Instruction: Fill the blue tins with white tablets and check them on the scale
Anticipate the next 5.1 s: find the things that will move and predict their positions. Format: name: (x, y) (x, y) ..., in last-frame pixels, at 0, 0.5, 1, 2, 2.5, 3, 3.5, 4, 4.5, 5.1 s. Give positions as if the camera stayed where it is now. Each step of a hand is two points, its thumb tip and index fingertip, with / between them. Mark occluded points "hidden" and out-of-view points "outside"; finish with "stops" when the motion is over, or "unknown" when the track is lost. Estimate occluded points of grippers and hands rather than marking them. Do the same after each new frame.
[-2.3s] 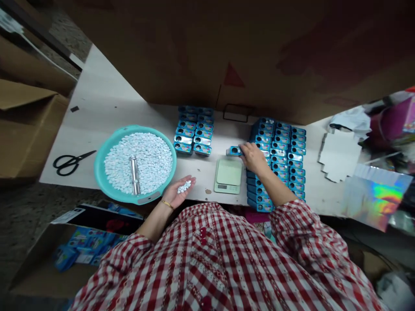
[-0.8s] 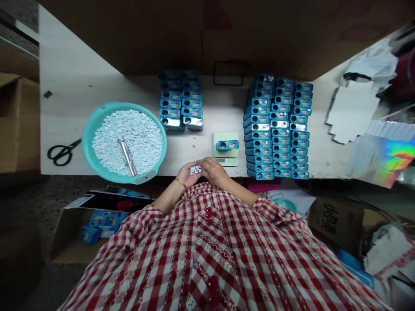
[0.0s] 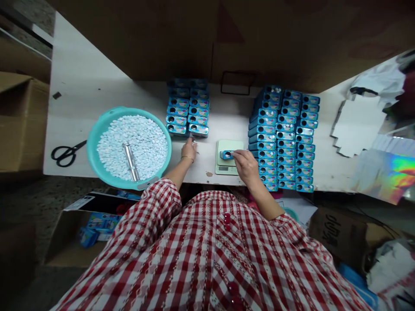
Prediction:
handful of white tablets: (198, 171) (197, 166) (195, 179) (217, 161) (207, 160) (196, 183) (201, 180) (205, 176) (198, 185) (205, 173)
left hand: (197, 145)/(197, 142) (201, 160)/(203, 158) (198, 171)/(204, 167) (216, 152)/(220, 149) (206, 153)/(208, 149) (199, 175)/(205, 170) (202, 171)/(207, 169) (204, 168)/(211, 165) (198, 176)/(206, 172) (207, 166)/(213, 161)
right hand: (235, 158)/(229, 154) (212, 183)/(207, 178) (200, 180)/(196, 178) (224, 159)/(220, 158) (231, 155)/(226, 155) (203, 186)/(199, 182) (216, 169)/(212, 168) (218, 169)/(213, 164) (205, 187)/(200, 185) (230, 157)/(225, 153)

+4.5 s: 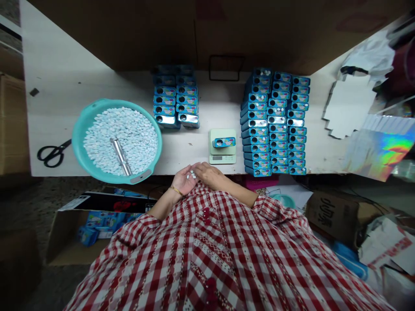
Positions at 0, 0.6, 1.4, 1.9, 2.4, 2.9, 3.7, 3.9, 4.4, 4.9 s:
blue tin: (224, 142) (224, 142) (224, 142) (224, 142) (224, 142) (224, 142) (170, 130) stops
blue tin: (262, 172) (262, 172) (262, 172) (262, 172) (262, 172) (262, 172) (262, 172) (262, 172) (262, 174) (222, 149)
handful of white tablets: (191, 175) (197, 162) (190, 176) (197, 162) (196, 161) (182, 168) (170, 169) (167, 169) (181, 167) (193, 162)
left hand: (191, 166)/(199, 161) (198, 154)/(204, 150) (191, 165)/(200, 161) (197, 150)/(206, 148) (195, 153)/(202, 151) (184, 163)/(184, 157) (172, 160)/(168, 161) (172, 160)/(168, 160) (185, 160)/(184, 158) (194, 159)/(196, 154)
right hand: (198, 176)/(193, 174) (221, 144)/(216, 141) (198, 178)/(193, 176) (221, 143)/(217, 143) (224, 141)/(221, 135) (230, 148)/(233, 133) (179, 137)/(176, 127) (213, 129)/(212, 122) (259, 178)/(257, 175) (225, 153)/(220, 153)

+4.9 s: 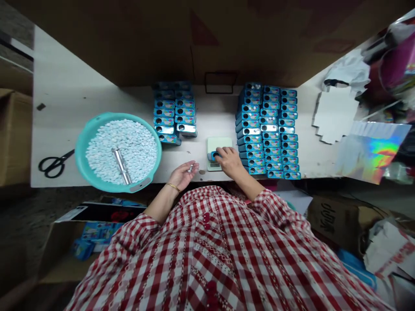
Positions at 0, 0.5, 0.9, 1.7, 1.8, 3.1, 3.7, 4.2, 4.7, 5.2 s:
blue tin: (219, 156) (216, 150) (216, 150) (216, 150) (216, 150) (216, 150) (216, 150) (217, 150) (185, 137) (186, 137)
handful of white tablets: hidden hidden hidden hidden (126, 163) (192, 158) (175, 166) (163, 176) (164, 176) (177, 170)
left hand: (192, 167)/(193, 162) (178, 169)/(186, 166) (174, 170)/(181, 170) (147, 155)/(146, 151) (123, 153)/(124, 154) (190, 151)/(192, 151) (174, 158)/(176, 158) (163, 170)/(164, 168) (165, 170)/(166, 167) (178, 164)/(180, 162)
right hand: (221, 159)/(216, 160) (186, 178)/(184, 178) (184, 180)/(181, 179) (226, 151)/(222, 149) (225, 156)/(221, 154) (215, 151)/(210, 147) (232, 145)/(230, 139) (222, 157)/(220, 143) (193, 142)/(191, 133) (255, 176)/(252, 175)

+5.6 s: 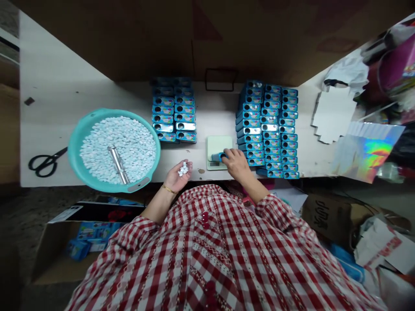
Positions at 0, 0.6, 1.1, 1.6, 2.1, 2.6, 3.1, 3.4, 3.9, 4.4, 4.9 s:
handful of white tablets: (183, 169) (184, 180) (190, 174) (194, 167) (193, 174) (188, 185) (192, 187) (183, 181) (194, 169) (208, 154) hidden
left hand: (184, 163)/(186, 161) (186, 171)/(192, 164) (192, 166)/(196, 162) (194, 160)/(200, 156) (193, 165)/(201, 161) (189, 173)/(199, 169) (197, 177)/(200, 176) (186, 175)/(189, 171) (193, 164)/(202, 164) (212, 158)/(213, 151) (217, 155)/(216, 152)
right hand: (227, 161)/(224, 161) (191, 179)/(186, 176) (196, 171)/(192, 168) (215, 153)/(212, 150) (206, 167)/(201, 163) (194, 185)/(189, 181) (196, 188)/(192, 184) (228, 153)/(231, 139) (193, 179)/(188, 174) (215, 154)/(212, 153) (221, 152)/(213, 149)

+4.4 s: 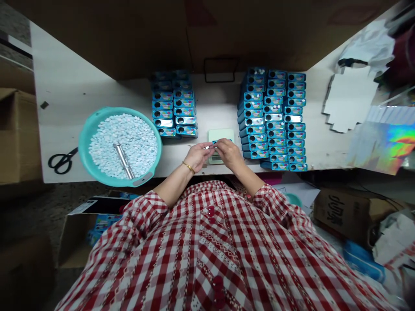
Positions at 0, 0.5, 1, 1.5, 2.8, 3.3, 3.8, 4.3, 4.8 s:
blue tin: (220, 144) (220, 144) (220, 144) (220, 144) (220, 144) (218, 145) (172, 140) stops
blue tin: (259, 155) (259, 155) (259, 155) (259, 155) (259, 155) (259, 155) (259, 155) (258, 156) (216, 148)
handful of white tablets: hidden hidden hidden hidden hidden (121, 157) (133, 163) (131, 160) (166, 163)
left hand: (213, 151)/(213, 144) (217, 148)/(216, 145) (218, 150)/(219, 146) (204, 144)/(201, 145) (153, 157)/(146, 152) (116, 151)/(118, 154) (127, 157)/(128, 160) (127, 153)/(130, 155) (163, 155)/(166, 152)
right hand: (216, 148)/(212, 147) (222, 145)/(213, 143) (221, 147)/(216, 144) (229, 149)/(224, 148) (249, 150)/(244, 148) (218, 149)/(216, 139) (178, 146)/(173, 141) (256, 161)/(254, 159) (212, 154)/(210, 151)

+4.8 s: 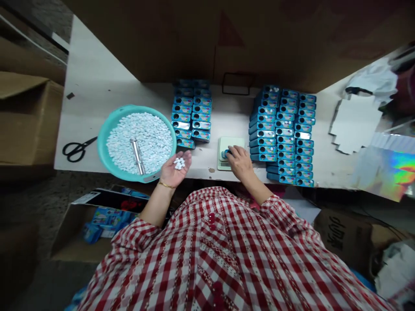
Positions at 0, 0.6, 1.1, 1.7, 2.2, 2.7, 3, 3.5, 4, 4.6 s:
handful of white tablets: (179, 163) (192, 171) (213, 163) (212, 163) (206, 165) (225, 152) hidden hidden hidden hidden
handful of white tablets: hidden hidden hidden hidden hidden hidden hidden hidden (145, 152) (173, 161)
left hand: (177, 155)/(180, 152) (193, 165)/(200, 159) (218, 154)/(219, 152) (211, 155)/(216, 153) (208, 160)/(212, 157) (226, 155)/(232, 149) (225, 153)/(232, 152) (166, 144)/(161, 137) (142, 144)/(145, 148) (169, 153)/(173, 154)
right hand: (222, 159)/(220, 156) (197, 172)/(192, 169) (223, 158)/(220, 156) (216, 163)/(212, 156) (210, 165)/(206, 163) (230, 153)/(226, 151) (235, 154)/(229, 152) (257, 160)/(253, 159) (248, 161)/(244, 160) (180, 175)/(174, 168)

